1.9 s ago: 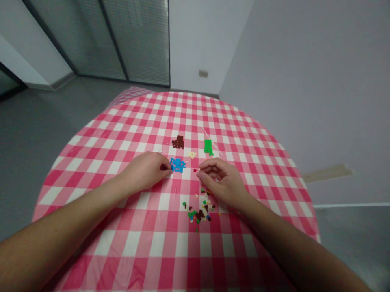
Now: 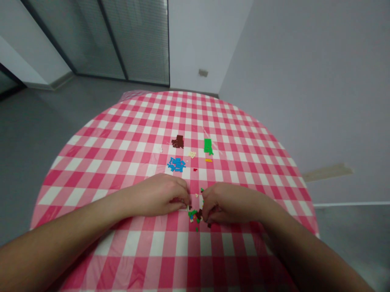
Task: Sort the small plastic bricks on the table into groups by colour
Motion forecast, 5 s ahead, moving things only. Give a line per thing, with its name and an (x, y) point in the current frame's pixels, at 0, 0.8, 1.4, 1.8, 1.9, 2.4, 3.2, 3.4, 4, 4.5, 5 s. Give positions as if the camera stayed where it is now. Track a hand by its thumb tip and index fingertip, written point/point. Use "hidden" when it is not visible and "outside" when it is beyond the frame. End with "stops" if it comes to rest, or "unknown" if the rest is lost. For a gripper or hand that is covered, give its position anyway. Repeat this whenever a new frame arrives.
small blue brick: hidden (192, 176) (193, 177) (191, 178) (179, 169) (168, 167) (168, 164) (169, 165) (169, 165) (169, 165) hidden
left hand: (182, 203)/(190, 212) (189, 178)/(192, 180) (189, 176)/(192, 178) (184, 173)/(188, 176) (175, 168)/(178, 171) (164, 168)/(168, 172) (167, 164)/(167, 168) (168, 167)/(169, 170) (192, 217)/(192, 224) (194, 215)/(197, 220) (186, 191)/(191, 194)
right hand: (212, 217)/(206, 229) (193, 178)/(193, 180) (191, 182)/(190, 182) (191, 181)/(190, 185) (192, 179)/(191, 182) (193, 178)/(193, 181) (194, 179)/(193, 181) (194, 179)/(193, 181) (196, 176)/(195, 178) (196, 175)/(196, 178) (197, 173)/(196, 176)

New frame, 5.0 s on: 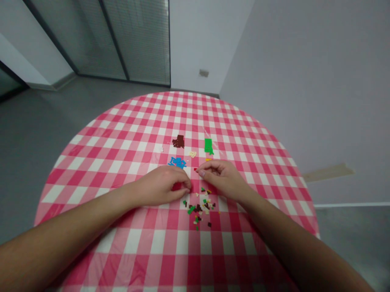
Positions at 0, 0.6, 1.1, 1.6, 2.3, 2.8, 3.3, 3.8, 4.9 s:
small blue brick: hidden (189, 182) (192, 180) (191, 177) (169, 165) (168, 165) (169, 164) stops
left hand: (187, 190)/(192, 193) (187, 183)/(188, 184) (188, 179)/(190, 183) (188, 178)/(193, 177) (161, 168)/(162, 170) (162, 166)/(164, 168) (163, 166)/(165, 168) (163, 166)/(165, 168) (184, 184)/(187, 190)
right hand: (198, 172)/(196, 175) (193, 182)/(192, 185) (191, 185)/(188, 186) (191, 181)/(188, 185) (194, 176)/(190, 178) (195, 175)/(191, 177) (195, 175)/(191, 177) (194, 175)/(191, 178) (195, 179)/(191, 181)

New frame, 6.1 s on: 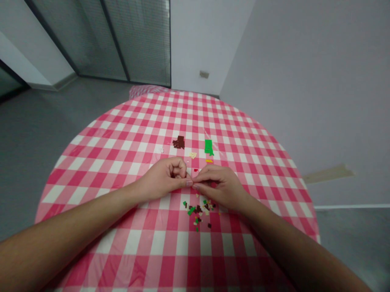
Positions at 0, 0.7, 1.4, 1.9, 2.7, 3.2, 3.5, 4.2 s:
small green brick: (193, 183) (214, 155) stops
small green brick: (185, 203) (185, 203) (185, 203) (185, 203) (185, 203) (188, 195) (193, 175) (196, 171)
left hand: (193, 182)/(181, 178) (190, 176)/(179, 175) (189, 177)/(178, 175) (190, 177)/(178, 176) (185, 194)/(190, 199) (189, 193)/(191, 200) (193, 174)/(192, 180) (193, 173)/(195, 180)
right hand: (194, 184)/(190, 184) (216, 157)/(213, 158) (215, 157)/(213, 160) (214, 156)/(213, 158) (214, 156)/(214, 157) (217, 154)/(216, 154) (199, 176)/(198, 176) (202, 170)/(195, 169)

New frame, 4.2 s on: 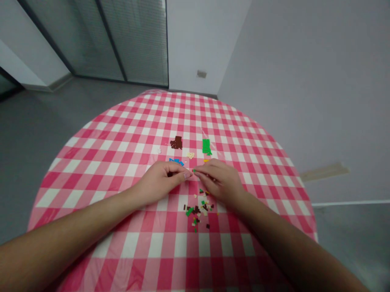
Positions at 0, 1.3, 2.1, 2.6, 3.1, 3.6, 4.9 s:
small green brick: (194, 171) (212, 155) (210, 155) (210, 154) (209, 154) (209, 154) hidden
small green brick: (188, 213) (188, 213) (188, 213) (188, 213) (187, 214) (195, 195) (214, 151)
left hand: (191, 174)/(193, 180) (190, 175)/(189, 181) (189, 175)/(189, 182) (188, 184)/(191, 188) (187, 215)/(191, 220) (192, 192)/(192, 199) (191, 176)/(189, 175)
right hand: (199, 170)/(193, 169) (214, 157)/(214, 160) (212, 156)/(212, 159) (212, 155)/(213, 158) (213, 156)/(212, 157) (212, 155)/(211, 156) (217, 152)/(214, 152)

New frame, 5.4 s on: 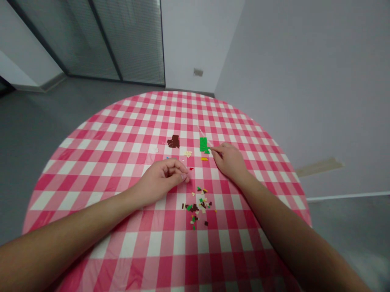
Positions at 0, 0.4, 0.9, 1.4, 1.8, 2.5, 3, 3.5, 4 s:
small green brick: (199, 188) (199, 188) (199, 188) (197, 190) (192, 178) (201, 158) (211, 147) stops
left hand: (188, 176)/(187, 175) (187, 180)/(190, 182) (186, 194)/(194, 200) (186, 190)/(194, 195) (188, 179)/(194, 180) (185, 172)/(187, 174) (184, 171)/(185, 175) (184, 172)/(185, 176) (187, 183)/(190, 188)
right hand: (213, 150)/(208, 149) (213, 150)/(209, 148) (202, 185)/(194, 192) (199, 188)/(195, 193) (192, 180)/(191, 184) (204, 159)/(201, 161) (214, 149)/(213, 149) stops

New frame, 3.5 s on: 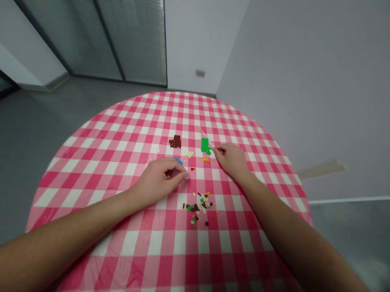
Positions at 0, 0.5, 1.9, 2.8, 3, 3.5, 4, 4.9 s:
small cream brick: (194, 194) (194, 194) (192, 171) (199, 162) (195, 160) (194, 156) stops
narrow dark brown brick: (184, 206) (184, 206) (184, 206) (184, 206) (184, 206) (184, 206) (185, 202) (167, 145)
left hand: (185, 172)/(186, 176) (189, 183)/(191, 188) (191, 170)/(192, 176) (188, 173)/(188, 184) (187, 173)/(186, 184) (181, 203)/(188, 205) (183, 201)/(186, 204) (163, 147)/(166, 148)
right hand: (214, 149)/(213, 152) (214, 149)/(213, 153) (194, 174)/(189, 172) (201, 163)/(199, 164) (199, 163)/(196, 164) (199, 161)/(194, 158) (201, 159)/(197, 157) (202, 159)/(197, 157)

